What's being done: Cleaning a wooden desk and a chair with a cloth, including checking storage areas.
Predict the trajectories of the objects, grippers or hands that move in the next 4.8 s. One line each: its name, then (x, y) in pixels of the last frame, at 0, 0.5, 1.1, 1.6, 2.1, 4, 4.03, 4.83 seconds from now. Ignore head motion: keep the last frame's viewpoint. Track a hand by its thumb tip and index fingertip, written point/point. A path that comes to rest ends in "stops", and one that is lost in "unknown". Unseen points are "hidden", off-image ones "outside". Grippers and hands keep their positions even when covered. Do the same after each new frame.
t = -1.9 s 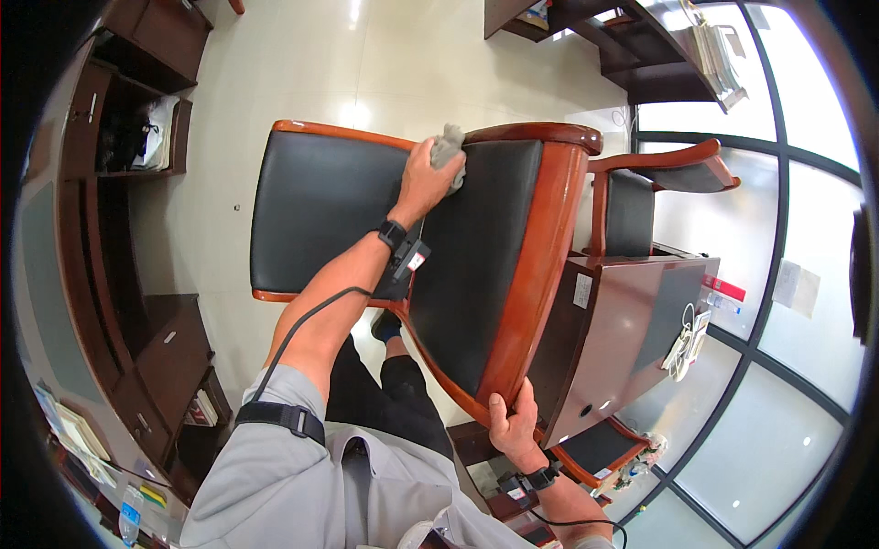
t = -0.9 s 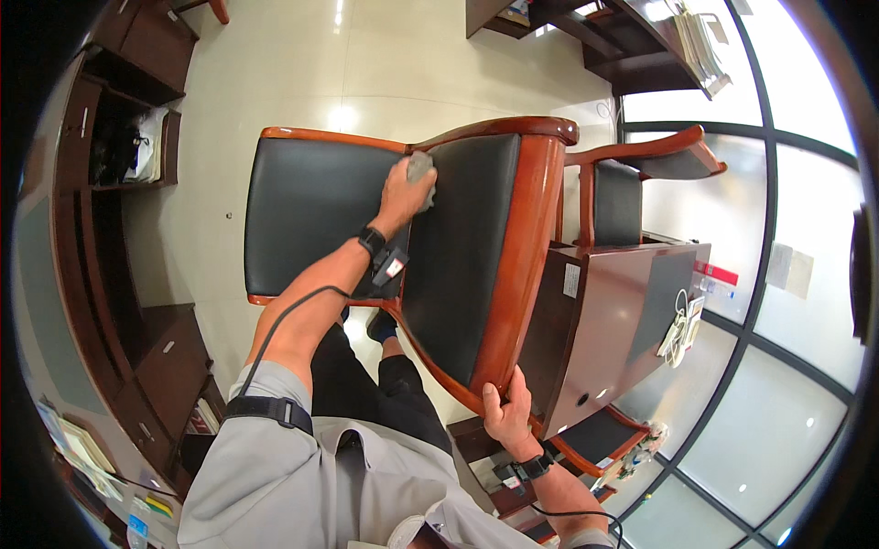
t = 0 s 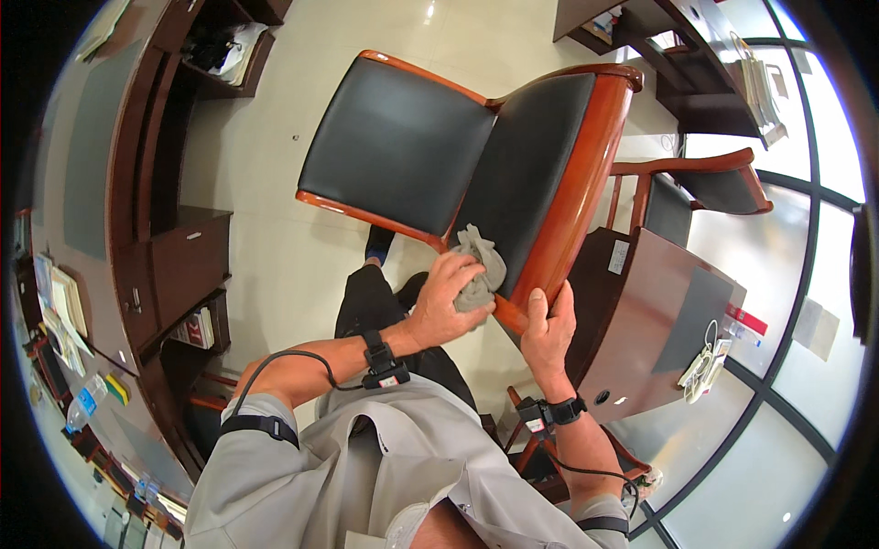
wooden chair with black padding: (481, 178) (470, 184) (473, 180) (467, 177) (466, 174) (496, 157) (494, 158) (488, 159)
gray cleaning cloth: (477, 268) (476, 283) (434, 247) (384, 238) (277, 193) (462, 162) (456, 170) (423, 173)
left hand: (486, 301)/(481, 263) (491, 318)/(483, 282) (441, 240)/(431, 236) (393, 249)/(401, 231) (284, 191)/(269, 185) (447, 187)/(468, 172) (442, 194)/(461, 182) (413, 197)/(426, 176)
right hand: (537, 287)/(548, 271) (544, 287)/(551, 271) (554, 302)/(566, 282) (565, 312)/(577, 294) (559, 308)/(574, 291) (530, 329)/(541, 317) (530, 329)/(541, 317) (533, 332)/(551, 317)

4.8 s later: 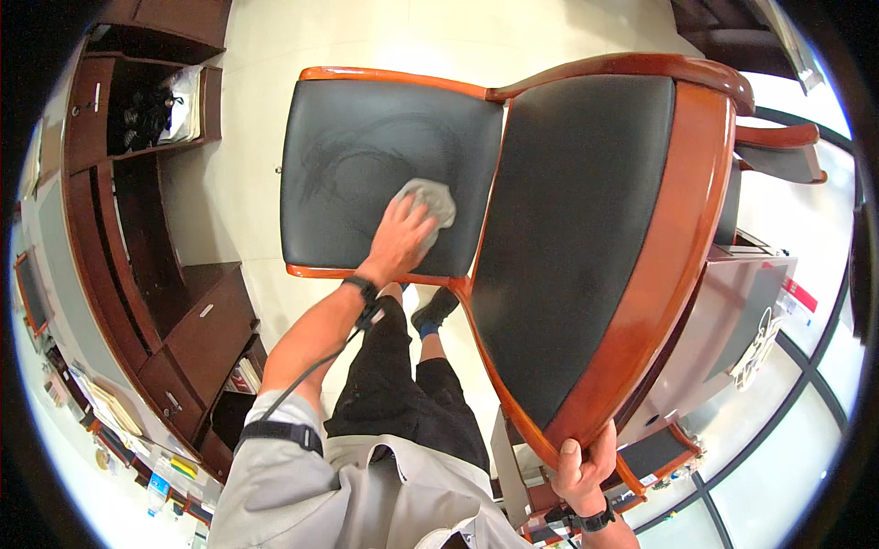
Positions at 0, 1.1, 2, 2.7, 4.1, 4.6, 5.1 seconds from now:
wooden chair with black padding: (505, 195) (508, 192) (489, 215) (496, 186) (503, 192) (504, 185) (499, 192)
gray cleaning cloth: (427, 206) (483, 176) (301, 225) (312, 88) (402, 75) (478, 97) (572, 47)
left hand: (422, 236)/(432, 211) (480, 204)/(487, 194) (323, 234)/(306, 217) (325, 87)/(304, 71) (412, 81)/(404, 64) (494, 95)/(485, 80) (598, 38)/(591, 38)
right hand: (572, 439)/(595, 407) (570, 442)/(592, 413) (584, 421)/(613, 385) (582, 430)/(603, 410) (557, 435)/(578, 423) (556, 432)/(580, 415) (554, 415)/(574, 395)

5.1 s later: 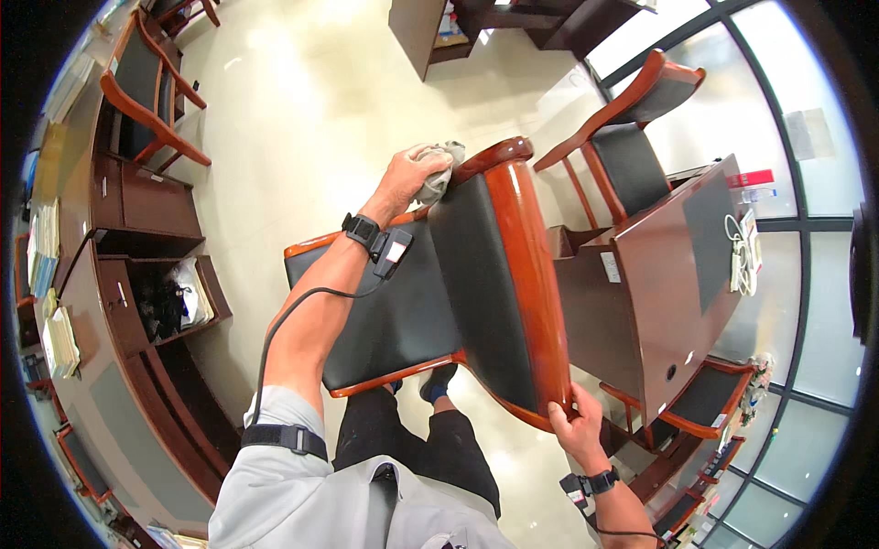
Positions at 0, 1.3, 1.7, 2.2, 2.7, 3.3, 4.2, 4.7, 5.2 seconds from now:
wooden chair with black padding: (446, 281) (441, 304) (441, 304) (441, 304) (425, 302) (439, 292) (478, 276) stops
gray cleaning cloth: (438, 169) (584, 387) (599, 404) (481, 433) (330, 405) (335, 383) (334, 330) (311, 257) (339, 340)
left hand: (448, 155)/(448, 152) (601, 381)/(578, 338) (575, 414)/(558, 364) (489, 445)/(487, 401) (331, 400)/(331, 393) (327, 372)/(336, 370) (330, 319)/(335, 318) (311, 246)/(309, 247) (339, 332)/(338, 330)
right hand: (552, 403)/(560, 383) (560, 409)/(598, 355) (578, 424)/(602, 371) (483, 454)/(490, 398) (560, 366)/(583, 343) (599, 356)/(625, 347) (635, 327)/(661, 314) (632, 324)/(653, 311) (628, 324)/(648, 311)

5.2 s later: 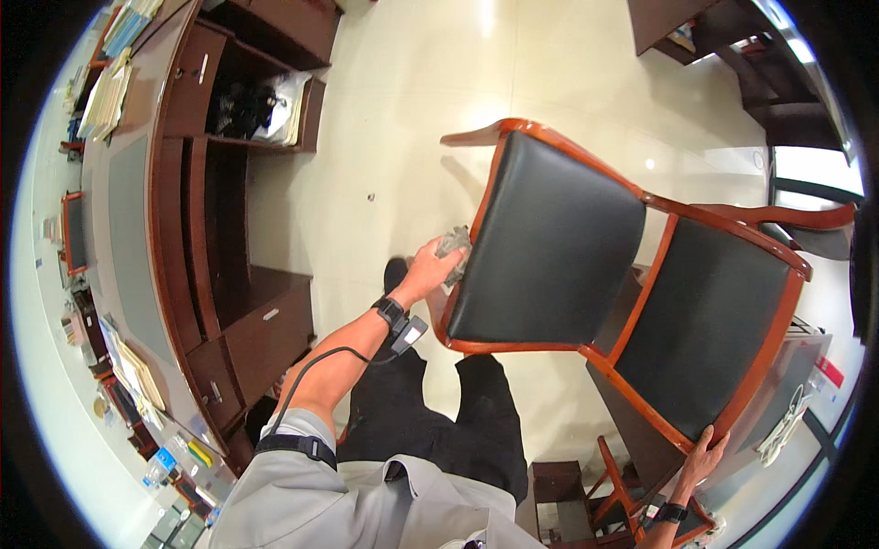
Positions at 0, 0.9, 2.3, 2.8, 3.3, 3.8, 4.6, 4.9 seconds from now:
wooden chair with black padding: (621, 281) (639, 285) (631, 288) (636, 287) (619, 280) (622, 288) (624, 299) (610, 287)
gray cleaning cloth: (453, 253) (410, 272) (411, 321) (424, 321) (415, 316) (484, 117) (472, 155) (456, 128)
left hand: (462, 246)/(457, 241) (416, 273)/(411, 272) (418, 313)/(421, 312) (414, 302)/(429, 300) (417, 288)/(426, 296) (489, 116)/(482, 108) (462, 136)/(471, 142) (459, 107)/(469, 110)
right hand: (711, 424)/(727, 422) (731, 440)/(740, 441) (729, 435)/(744, 436) (729, 433)/(744, 434) (717, 422)/(733, 426) (716, 442)/(730, 445) (714, 455)/(728, 459) (708, 443)/(723, 444)

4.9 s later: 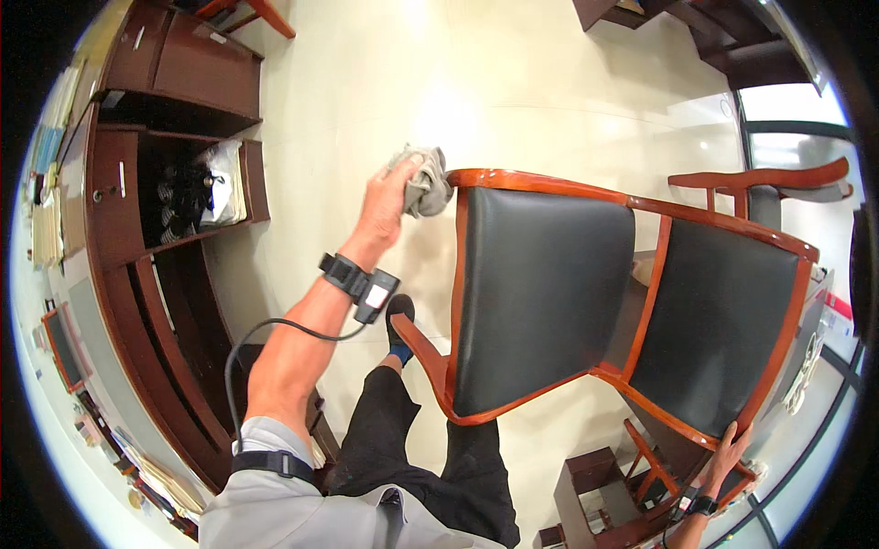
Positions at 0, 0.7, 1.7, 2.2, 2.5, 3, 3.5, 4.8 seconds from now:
wooden chair with black padding: (615, 295) (612, 296) (667, 369) (649, 408) (650, 426) (675, 536) (680, 471) (692, 411)
gray cleaning cloth: (423, 181) (399, 176) (409, 421) (403, 474) (485, 526) (693, 534) (743, 445) (724, 445)
left hand: (420, 155)/(433, 153) (411, 159)/(408, 168) (421, 417)/(413, 405) (415, 475)/(408, 459) (498, 537)/(489, 510) outside/(715, 496) (690, 507)/(697, 461) (700, 470)/(691, 414)
right hand: (736, 426)/(751, 420) (731, 429)/(748, 424) (714, 442)/(743, 425) (702, 442)/(733, 431) (695, 456)/(733, 436) (650, 548)/(708, 527) (729, 456)/(746, 429) (717, 446)/(710, 426)

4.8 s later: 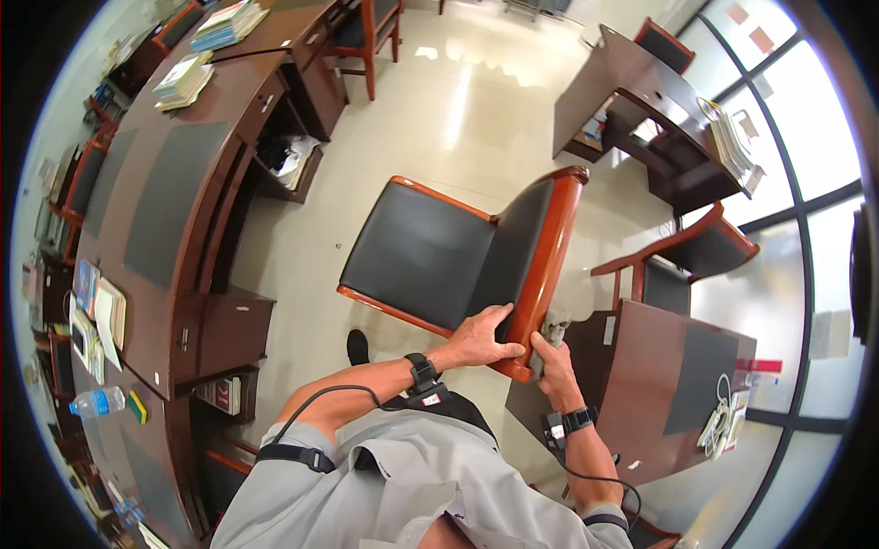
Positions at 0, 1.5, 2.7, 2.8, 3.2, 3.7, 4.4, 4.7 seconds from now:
wooden chair with black padding: (488, 268) (295, 157) (292, 173) (289, 173) (295, 172) (306, 187) stops
gray cleaning cloth: (549, 343) (261, 183) (267, 92) (248, 126) (284, 73) (347, 138) (361, 168) (331, 250)
left hand: (521, 348)/(505, 300) (229, 207)/(239, 195) (192, 214)/(200, 204) (189, 215)/(197, 205) (191, 221)/(198, 212) (174, 239)/(182, 229) (176, 234)/(185, 224) (180, 229)/(188, 218)
right hand: (533, 328)/(527, 319) (241, 211)/(261, 193) (273, 96)/(282, 89) (261, 127)/(266, 115) (297, 82)/(301, 62) (364, 142)/(363, 114) (377, 191)/(372, 159) (344, 273)/(343, 240)

